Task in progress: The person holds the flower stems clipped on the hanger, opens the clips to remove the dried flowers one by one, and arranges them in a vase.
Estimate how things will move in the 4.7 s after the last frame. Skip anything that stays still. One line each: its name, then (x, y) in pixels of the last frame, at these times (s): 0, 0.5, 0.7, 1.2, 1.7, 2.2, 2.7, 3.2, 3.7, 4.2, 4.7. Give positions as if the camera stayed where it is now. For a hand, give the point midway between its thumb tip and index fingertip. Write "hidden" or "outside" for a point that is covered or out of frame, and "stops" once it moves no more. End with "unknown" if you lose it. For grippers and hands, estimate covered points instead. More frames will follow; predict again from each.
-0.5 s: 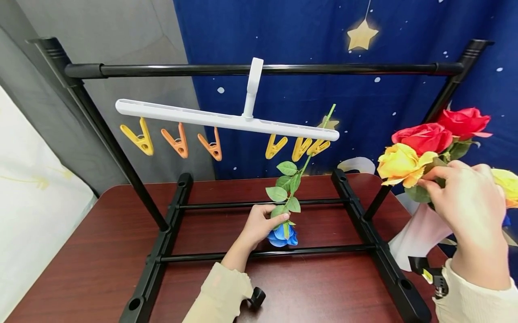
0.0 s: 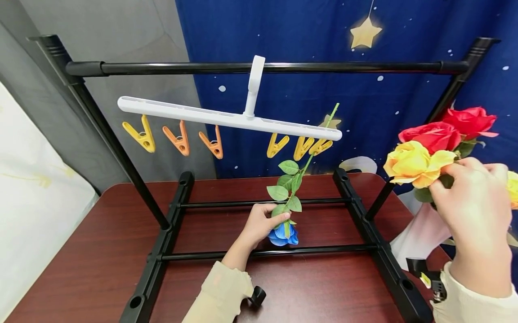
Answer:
light blue rose: (284, 234) (284, 234) (283, 234) (284, 236) (287, 240) (283, 239) (256, 244) (231, 256) (242, 258) (249, 258) (249, 230)
yellow clothes clip: (321, 146) (321, 146) (321, 146) (321, 146) (326, 149) (320, 150) (324, 142) (330, 133) stops
left hand: (282, 219) (282, 220) (282, 219) (283, 222) (289, 223) (287, 222) (263, 226) (243, 238) (256, 244) (261, 243) (254, 217)
right hand: (441, 176) (419, 160) (386, 160) (328, 156) (319, 153) (317, 152) (316, 147) (301, 189) (297, 217) (303, 222) (311, 215)

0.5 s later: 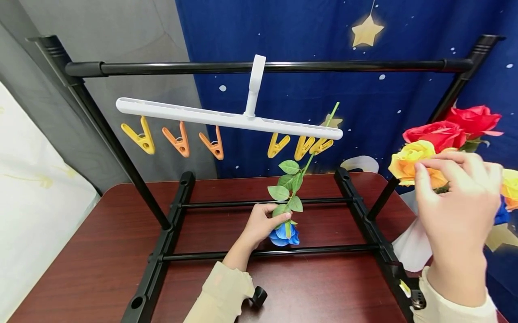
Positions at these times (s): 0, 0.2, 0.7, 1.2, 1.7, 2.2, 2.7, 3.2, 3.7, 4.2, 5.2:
light blue rose: (285, 234) (284, 235) (285, 236) (288, 240) (284, 240) (257, 245) (232, 256) (243, 259) (250, 258) (250, 231) (264, 190)
yellow clothes clip: (321, 146) (321, 146) (321, 146) (328, 149) (322, 150) (325, 142) (331, 133) stops
left hand: (283, 220) (283, 220) (284, 223) (291, 224) (288, 222) (264, 226) (244, 239) (257, 244) (262, 243) (254, 217) (274, 213)
right hand: (422, 159) (388, 160) (329, 156) (321, 152) (318, 152) (317, 147) (302, 189) (298, 218) (304, 222) (312, 215) (349, 198)

